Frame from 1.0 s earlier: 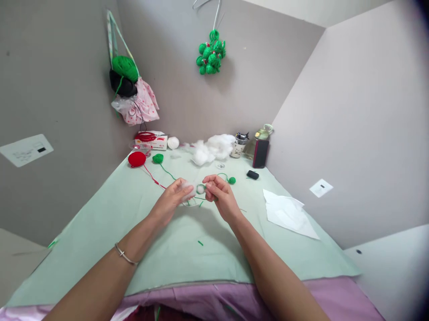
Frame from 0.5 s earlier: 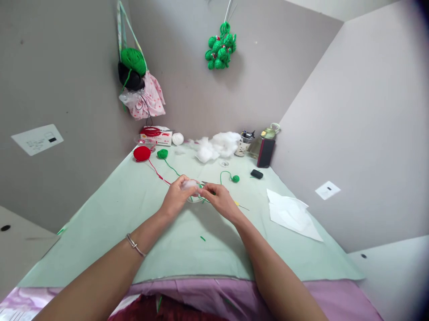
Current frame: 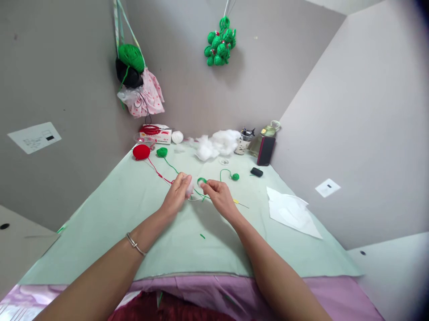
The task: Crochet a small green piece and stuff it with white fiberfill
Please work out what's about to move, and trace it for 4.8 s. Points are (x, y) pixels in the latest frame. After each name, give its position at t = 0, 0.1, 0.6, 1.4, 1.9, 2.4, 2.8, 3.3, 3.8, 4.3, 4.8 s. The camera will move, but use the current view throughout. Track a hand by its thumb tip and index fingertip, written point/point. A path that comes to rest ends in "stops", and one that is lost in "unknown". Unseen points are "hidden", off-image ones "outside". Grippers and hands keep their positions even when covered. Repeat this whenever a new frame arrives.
small green crochet piece: (202, 181) (203, 180) (198, 179) (196, 182) (198, 183) (195, 183) (191, 184) (194, 182) (195, 183) (194, 184) (197, 181)
left hand: (195, 177)/(190, 186) (199, 180)/(195, 185) (201, 184)/(200, 177) (198, 183)/(196, 182) (201, 184)/(199, 183) (197, 179)/(196, 179) (194, 179)/(194, 176) (196, 179)/(196, 176) (196, 179)/(197, 178) (196, 179)/(196, 176) (200, 182)/(196, 183)
right hand: (201, 183)/(209, 196) (203, 183)/(210, 195) (201, 186)/(206, 195) (196, 188)/(206, 197) (201, 187)/(207, 195) (196, 189)/(202, 198) (197, 193)/(199, 199) (201, 182)/(205, 192) (197, 188)/(202, 197) (198, 190)/(201, 197) (200, 184)/(204, 191)

